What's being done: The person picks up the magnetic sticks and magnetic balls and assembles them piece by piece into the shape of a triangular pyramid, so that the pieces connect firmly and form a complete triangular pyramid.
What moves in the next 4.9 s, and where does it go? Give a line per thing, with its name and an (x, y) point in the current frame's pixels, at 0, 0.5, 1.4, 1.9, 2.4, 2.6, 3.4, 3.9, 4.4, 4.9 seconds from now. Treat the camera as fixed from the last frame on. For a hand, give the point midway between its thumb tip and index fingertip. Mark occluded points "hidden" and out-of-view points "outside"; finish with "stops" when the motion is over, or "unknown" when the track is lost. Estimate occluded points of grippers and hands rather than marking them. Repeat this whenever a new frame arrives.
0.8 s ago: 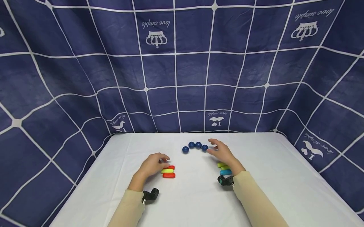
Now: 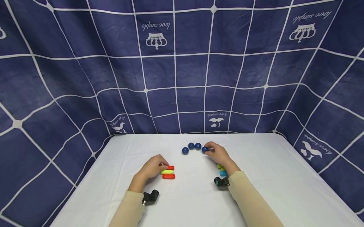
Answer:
red magnetic stick: (169, 168) (169, 166) (176, 158) (186, 162) stops
dark blue magnetic ball: (205, 149) (205, 153) (202, 158) (200, 160) (196, 162) (196, 162) (195, 160) stops
yellow magnetic stick: (220, 166) (220, 166) (220, 166) (220, 166) (220, 166) (220, 166) (220, 166) (221, 166) (220, 165) (212, 158)
left hand: (165, 169) (165, 169) (174, 161) (184, 164) (184, 166) stops
right hand: (204, 151) (203, 154) (199, 161) (197, 162) (193, 163) (193, 163) (204, 160) (217, 165) (217, 164) (208, 159)

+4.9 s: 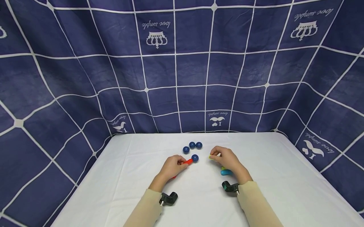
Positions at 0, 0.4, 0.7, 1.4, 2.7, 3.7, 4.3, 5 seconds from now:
red magnetic stick: (188, 162) (188, 162) (188, 162) (189, 163) (190, 167) (191, 171) stops
dark blue magnetic ball: (195, 158) (195, 158) (195, 158) (195, 158) (191, 158) (189, 162) stops
yellow magnetic stick: (213, 157) (210, 159) (205, 159) (204, 159) (200, 160) (197, 159) (197, 158) (195, 157)
right hand: (209, 158) (204, 161) (201, 161) (200, 161) (197, 162) (196, 160) (198, 155) (198, 146)

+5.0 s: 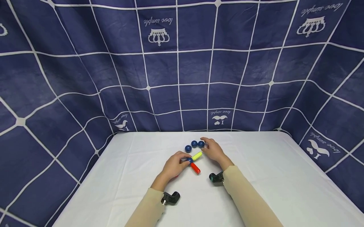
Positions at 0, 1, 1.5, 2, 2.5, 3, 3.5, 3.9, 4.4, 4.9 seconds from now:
dark blue magnetic ball: (201, 144) (205, 148) (204, 150) (204, 151) (206, 154) stops
right hand: (200, 145) (202, 149) (202, 151) (202, 152) (204, 156) (204, 155) (199, 148) (194, 144) stops

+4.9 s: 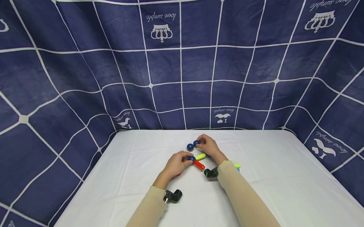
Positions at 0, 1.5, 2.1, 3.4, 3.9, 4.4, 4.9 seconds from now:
dark blue magnetic ball: (197, 144) (211, 153) (210, 168) stops
right hand: (195, 144) (209, 153) (208, 170) (209, 169) (218, 161) (230, 160) (231, 166)

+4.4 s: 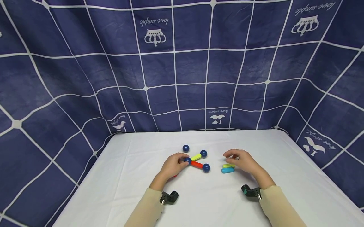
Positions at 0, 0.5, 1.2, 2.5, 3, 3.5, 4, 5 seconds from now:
yellow magnetic stick: (229, 166) (227, 166) (227, 162) (208, 154) (205, 157) (205, 158) (205, 159) (204, 161)
right hand: (224, 160) (226, 166) (225, 163) (207, 152) (204, 155) (205, 157) (205, 158) (204, 161)

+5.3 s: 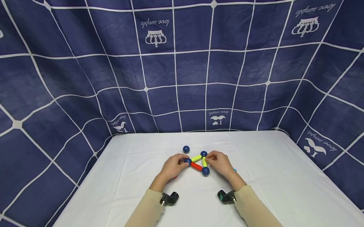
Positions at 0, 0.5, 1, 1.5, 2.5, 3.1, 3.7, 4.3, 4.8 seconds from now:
light blue magnetic stick: (235, 170) (235, 170) (235, 170) (227, 173) (226, 165) (217, 155) (209, 153) stops
right hand: (205, 161) (210, 158) (220, 164) (224, 174) (220, 163) (213, 153) (207, 152) (207, 153) (207, 156)

